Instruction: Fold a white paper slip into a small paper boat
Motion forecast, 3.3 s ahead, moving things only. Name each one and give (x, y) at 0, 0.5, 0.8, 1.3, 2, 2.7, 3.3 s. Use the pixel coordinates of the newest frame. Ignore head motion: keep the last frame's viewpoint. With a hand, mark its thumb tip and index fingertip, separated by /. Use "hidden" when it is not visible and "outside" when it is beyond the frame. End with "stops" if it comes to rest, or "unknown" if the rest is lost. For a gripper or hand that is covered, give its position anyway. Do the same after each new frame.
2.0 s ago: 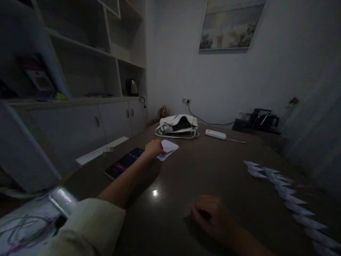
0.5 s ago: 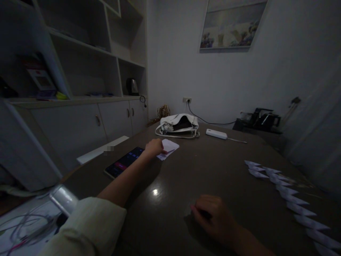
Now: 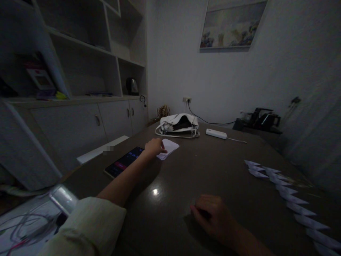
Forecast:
left hand: (166, 153)/(163, 149) (164, 159)/(165, 153) (161, 159)/(165, 154) (161, 159)/(165, 154) (162, 157)/(166, 153) (162, 158)/(165, 154) (165, 134)/(166, 133)

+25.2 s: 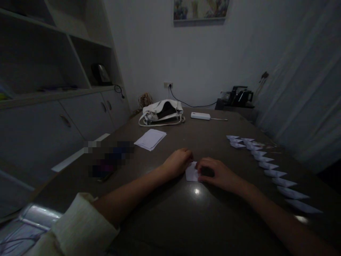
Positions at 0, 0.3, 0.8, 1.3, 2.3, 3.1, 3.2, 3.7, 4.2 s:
white paper slip: (192, 172) (201, 164) (201, 170) (201, 168) (208, 159) (202, 164) (202, 163) (198, 162) (200, 166)
left hand: (191, 160)/(192, 161) (192, 157)/(188, 161) (199, 171)/(198, 158) (200, 174)/(194, 162) (189, 165)/(187, 168) (195, 157)/(192, 157) (196, 159)/(191, 160) (197, 154)/(193, 154) (202, 161)/(199, 163)
right hand: (198, 178)/(199, 174) (207, 171)/(206, 163) (206, 167)/(202, 163) (202, 174)/(203, 166) (212, 155)/(210, 157) (205, 158)/(204, 159) (204, 159)/(204, 159) (203, 163)/(199, 157) (202, 160)/(206, 161)

